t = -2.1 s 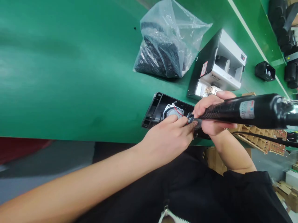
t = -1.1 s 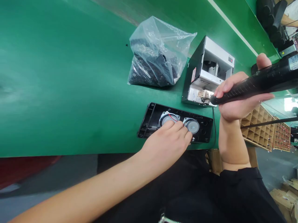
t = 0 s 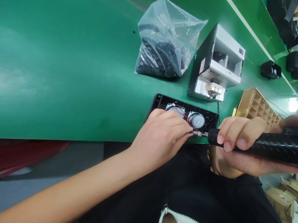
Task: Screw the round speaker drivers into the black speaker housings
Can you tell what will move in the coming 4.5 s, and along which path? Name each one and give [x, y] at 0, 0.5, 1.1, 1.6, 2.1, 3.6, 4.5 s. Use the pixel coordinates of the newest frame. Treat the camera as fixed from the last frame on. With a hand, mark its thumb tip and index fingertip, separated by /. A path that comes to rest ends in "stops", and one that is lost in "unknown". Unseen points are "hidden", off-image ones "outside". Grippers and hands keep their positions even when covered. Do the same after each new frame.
black electric screwdriver: [263, 145] [258, 143] [255, 145] [254, 142] [254, 140] [236, 142] [231, 129]
left hand: [190, 129]/[189, 134] [190, 131]/[187, 137] [188, 130]/[187, 137] [187, 131]/[186, 138] [189, 129]/[186, 136] [173, 125]/[181, 117] [172, 127]/[183, 118]
right hand: [292, 161]/outside outside/[286, 120] outside/[282, 125] [255, 166]/[280, 122] [294, 165]/[278, 120] [248, 169]/[240, 120] [230, 160]/[214, 122]

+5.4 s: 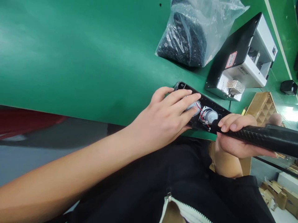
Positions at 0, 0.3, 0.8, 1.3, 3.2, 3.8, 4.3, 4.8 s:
black electric screwdriver: [258, 136] [258, 137] [258, 136] [258, 138] hidden [255, 140] [250, 141] [254, 170]
right hand: [282, 172]/[279, 118] [272, 170]/[274, 119] [285, 168]/[276, 118] [265, 165]/[246, 122] unknown

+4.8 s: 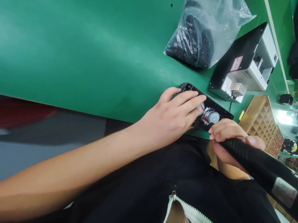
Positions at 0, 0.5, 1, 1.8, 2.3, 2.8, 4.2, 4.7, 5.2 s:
black electric screwdriver: [256, 165] [276, 139] outside outside outside [295, 119] outside outside [291, 111]
black speaker housing with two round drivers: [204, 111] [205, 112] [211, 117] [208, 118] [208, 117] [210, 117] [218, 119] [211, 119] [208, 118]
left hand: [192, 118]/[199, 112] [187, 112]/[196, 80] [196, 113]/[203, 110] [199, 115]/[199, 112] [199, 113]/[200, 111] [202, 113]/[202, 113] [219, 119]/[218, 122] [206, 115]/[205, 113] [202, 118]/[201, 115]
right hand: [220, 146]/[243, 147] [281, 164]/[287, 123] outside outside outside [294, 141]/outside outside outside outside/[278, 91]

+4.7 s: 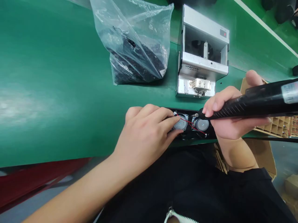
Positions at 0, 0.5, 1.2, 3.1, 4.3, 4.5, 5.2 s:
black electric screwdriver: [254, 103] [241, 95] [237, 96] [230, 97] [272, 132] [268, 156] [270, 153]
left hand: [179, 124]/[179, 122] [181, 127]/[181, 124] [181, 127]/[178, 125] [181, 125]/[178, 127] [181, 127]/[185, 120] [192, 132]/[191, 127] [183, 144]/[184, 151]
right hand: outside/[253, 72] [261, 116]/[225, 72] [260, 119]/[223, 75] [211, 120]/[195, 81] unknown

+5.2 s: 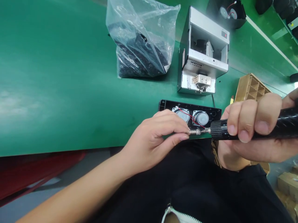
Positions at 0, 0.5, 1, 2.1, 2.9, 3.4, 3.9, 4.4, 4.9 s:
black electric screwdriver: [263, 126] [258, 127] [261, 129] [237, 118] [234, 120] [219, 145] [248, 123] [277, 44] [259, 37]
left hand: [186, 133]/[187, 140] [183, 129]/[185, 132] [181, 130]/[183, 133] [178, 117]/[176, 124] [178, 117]/[175, 126] [178, 120]/[175, 126] [175, 128]/[168, 103] [180, 131]/[168, 100] [182, 131]/[169, 100]
right hand: outside outside outside [255, 138]/[223, 102] [241, 141]/[217, 104] [204, 151]/[192, 129] [254, 149]/[226, 100] outside/[256, 33] [286, 34]/[249, 17]

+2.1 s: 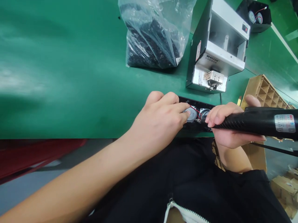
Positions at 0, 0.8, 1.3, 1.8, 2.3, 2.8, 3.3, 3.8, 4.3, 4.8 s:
black electric screwdriver: [256, 122] [251, 123] [230, 148] [266, 128] outside [294, 35] outside [288, 139] [269, 145] [267, 133]
left hand: [186, 113]/[182, 120] [185, 114]/[181, 122] [185, 116]/[180, 122] [181, 124]/[177, 98] [185, 127]/[177, 95] [187, 128]/[178, 95] [189, 130]/[179, 94] [189, 128]/[193, 131] [186, 137]/[184, 140] unknown
right hand: [274, 146]/[241, 103] [256, 146]/[233, 104] [215, 153]/[203, 128] [271, 157]/[243, 101] outside/[290, 29] outside/[285, 10] unknown

